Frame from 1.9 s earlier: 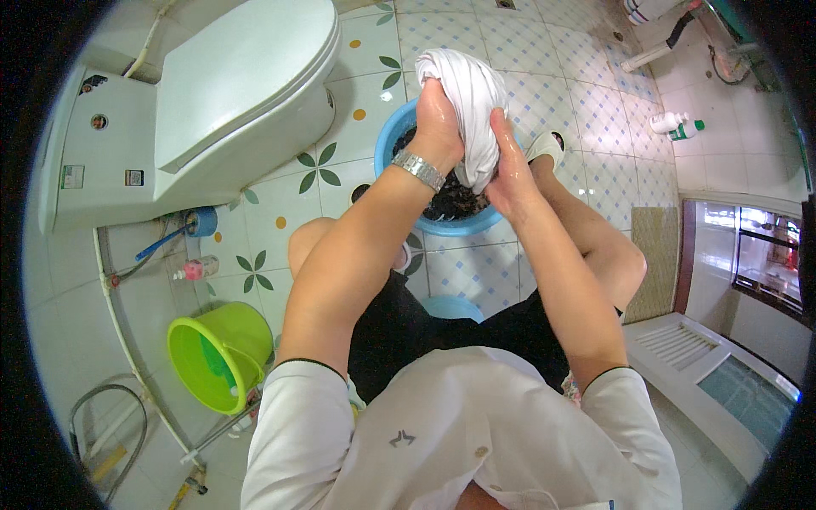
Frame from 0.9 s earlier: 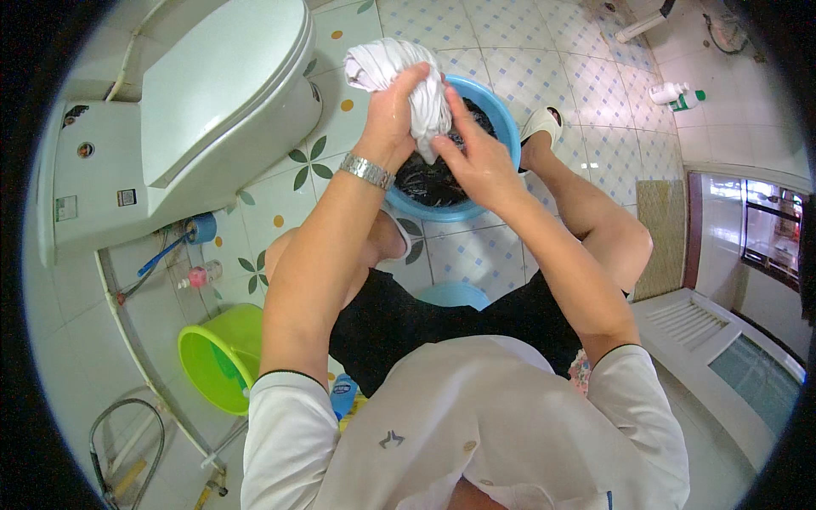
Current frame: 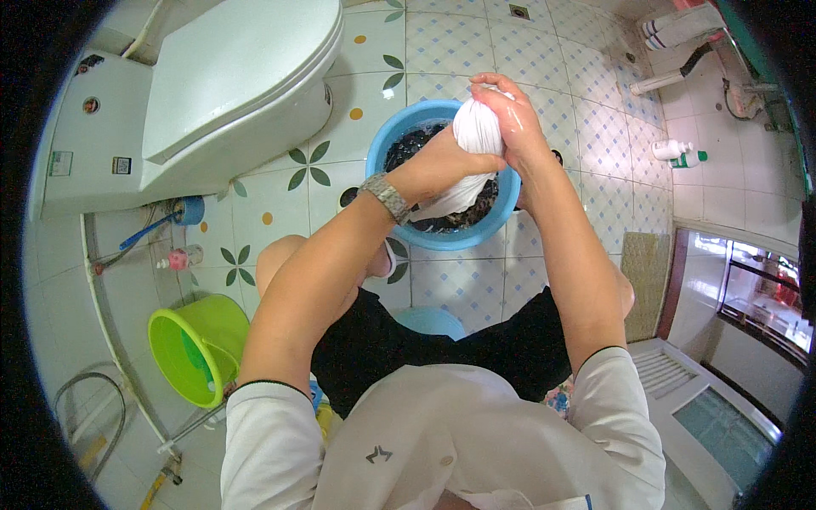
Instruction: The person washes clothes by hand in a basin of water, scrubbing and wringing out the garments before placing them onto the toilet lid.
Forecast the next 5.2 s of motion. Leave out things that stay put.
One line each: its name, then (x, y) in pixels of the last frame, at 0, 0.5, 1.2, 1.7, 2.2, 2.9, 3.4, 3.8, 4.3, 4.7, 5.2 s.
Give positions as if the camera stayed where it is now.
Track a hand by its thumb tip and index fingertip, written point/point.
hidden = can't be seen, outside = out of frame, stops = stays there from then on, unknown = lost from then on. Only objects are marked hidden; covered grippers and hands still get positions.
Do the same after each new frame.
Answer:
white garment: (474, 147) (463, 177) (473, 141) (469, 144) (494, 105) (457, 141) (510, 146) (492, 152) (455, 142) (246, 77) (218, 54)
left hand: (503, 164)/(500, 140) (487, 152)/(481, 137) (507, 156)/(502, 130) (489, 155)/(468, 128) (489, 142)/(482, 107) (436, 88)/(444, 86) (506, 143)/(505, 138) (468, 153)/(463, 139) (469, 184)/(439, 114) (227, 59)/(234, 53) (223, 65)/(203, 32)
right hand: (470, 89)/(467, 90) (458, 94)/(462, 84) (461, 94)/(462, 98) (458, 95)/(470, 96) (511, 55)/(518, 47) (494, 135)/(480, 122) (486, 130)/(474, 131) (520, 95)/(517, 89) (488, 88)/(479, 68) (465, 189)/(466, 167) (457, 207)/(468, 190)

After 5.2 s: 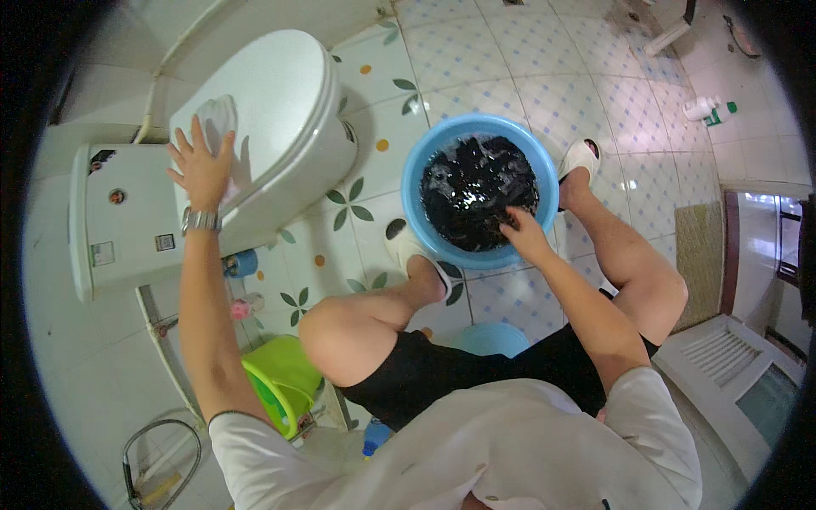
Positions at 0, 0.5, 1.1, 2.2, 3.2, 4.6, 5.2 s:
black garment: (474, 189) (467, 185) (463, 183) (473, 167) (475, 201) (466, 173) (448, 183)
left hand: (229, 141)/(197, 117) (418, 245)/(413, 195) (409, 244)/(407, 193) (468, 186)/(459, 157) (466, 158)/(446, 158) (469, 184)/(456, 173) (438, 159)/(450, 156)
right hand: (501, 218)/(510, 198) (473, 228)/(462, 210) (486, 170)/(489, 156) (475, 173)/(471, 150) (459, 165)/(461, 155) (477, 153)/(483, 149) (456, 174)/(468, 178)

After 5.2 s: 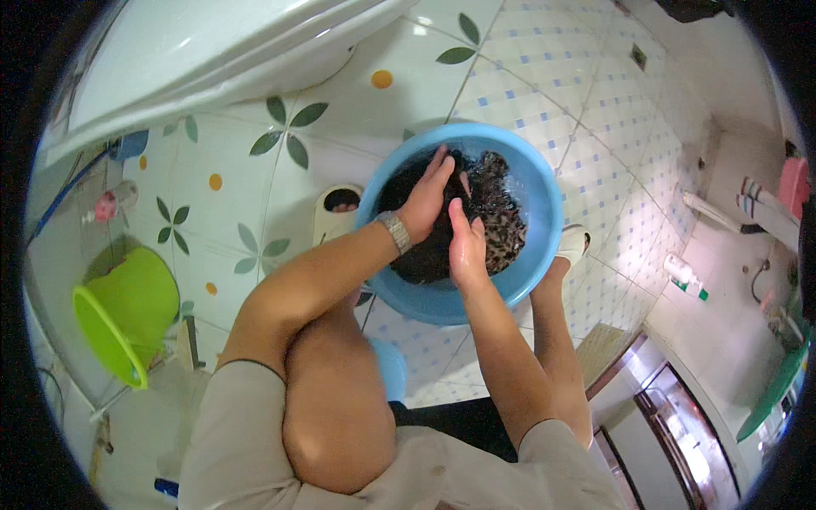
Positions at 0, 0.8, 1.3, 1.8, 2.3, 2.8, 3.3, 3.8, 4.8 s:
black garment: (449, 204) (458, 212) (461, 174) (458, 186) (497, 212) (450, 193) (464, 194) (438, 178) (557, 231)
left hand: (455, 159)/(463, 155) (464, 164)/(480, 168) (466, 195)/(448, 157) (472, 203)/(439, 158) (447, 215)/(464, 192) (459, 162)/(444, 161) (450, 183)/(443, 171) (442, 181)/(448, 183) (420, 224)/(432, 203)
right hand: (463, 197)/(463, 194) (478, 207)/(471, 201) (458, 195)/(480, 171) (464, 198)/(480, 172) (555, 229)/(562, 210) (444, 193)/(467, 157) (493, 171)/(505, 160) (435, 182)/(472, 156) (660, 288)/(669, 242)

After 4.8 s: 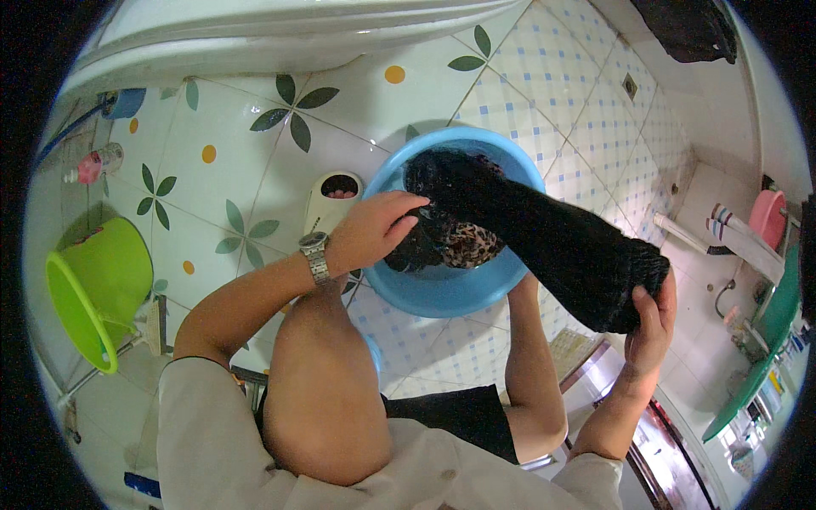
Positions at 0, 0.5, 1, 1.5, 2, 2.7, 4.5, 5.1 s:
black garment: (542, 236) (427, 208) (422, 196) (545, 297) (642, 464) (418, 199) (683, 385) (672, 341)
left hand: (411, 222)/(423, 203) (396, 227)/(411, 214) (402, 227)/(422, 218) (406, 291)/(436, 200) (519, 481)/(567, 405) (399, 392)/(445, 335) (552, 360)/(571, 297) (549, 344)/(558, 300)
right hand: (632, 287)/(640, 250) (447, 185)/(464, 172) (447, 186)/(450, 176) (663, 261)/(674, 234) unknown

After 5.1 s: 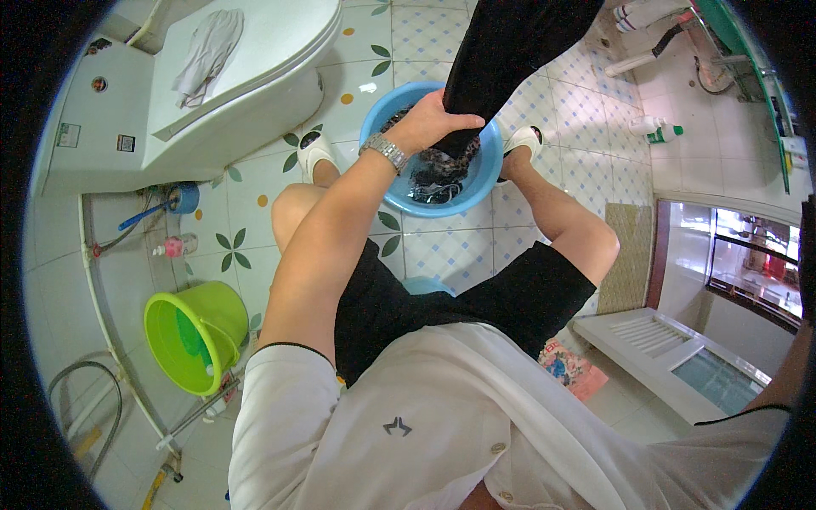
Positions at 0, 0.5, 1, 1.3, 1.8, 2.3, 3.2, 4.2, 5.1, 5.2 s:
black garment: (510, 45) (491, 39) (448, 110) (464, 115) (442, 109) (442, 116) (473, 115) (424, 109) (451, 115) (453, 117)
left hand: (481, 124)/(477, 109) (466, 98)/(471, 111) (433, 79)/(480, 102) (432, 75)/(490, 93) (465, 94)/(468, 100) (477, 108)/(491, 124) (477, 114)/(494, 120) (392, 103)/(383, 82) (404, 135)/(406, 106) (386, 126)/(400, 96)
right hand: (483, 68)/(485, 53) outside (466, 107)/(465, 89) (485, 109)/(483, 89) (482, 136)/(492, 110) (448, 132)/(459, 113) (466, 123)/(514, 99) (457, 135)/(436, 129) (496, 154)/(506, 109) (519, 127)/(515, 93)

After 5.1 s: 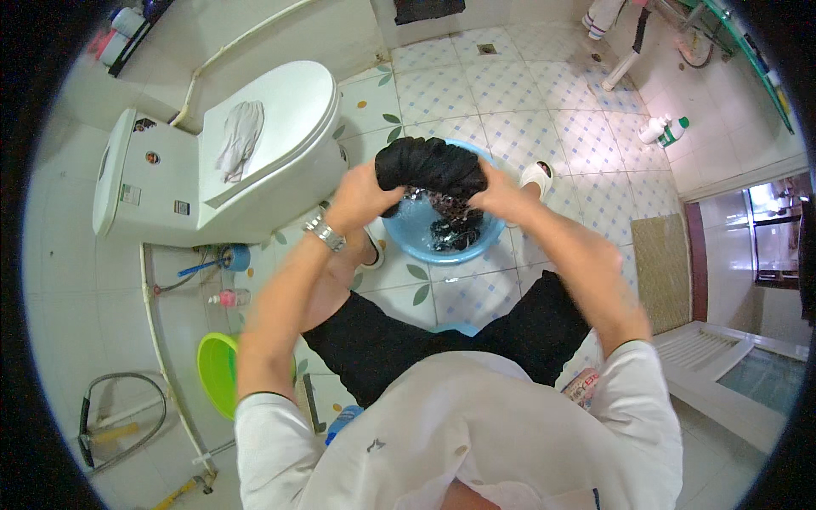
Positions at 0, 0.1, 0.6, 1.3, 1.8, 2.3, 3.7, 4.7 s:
black garment: (431, 166) (428, 167) (414, 143) (423, 181) (450, 178) (409, 122) (389, 168) (415, 154)
left hand: (392, 191)/(391, 167) (375, 186)/(380, 160) (376, 144)/(367, 128) (411, 165)/(401, 159) (441, 204)/(420, 169) (399, 134)/(412, 115) (412, 182)/(396, 166) (453, 201)/(411, 187)
right hand: (480, 192)/(482, 148) (491, 162)/(478, 133) (449, 175)/(441, 155) (432, 198)/(419, 203) (478, 178)/(476, 169) (440, 102)/(423, 110) (374, 169)/(370, 183) (375, 150)/(373, 155)

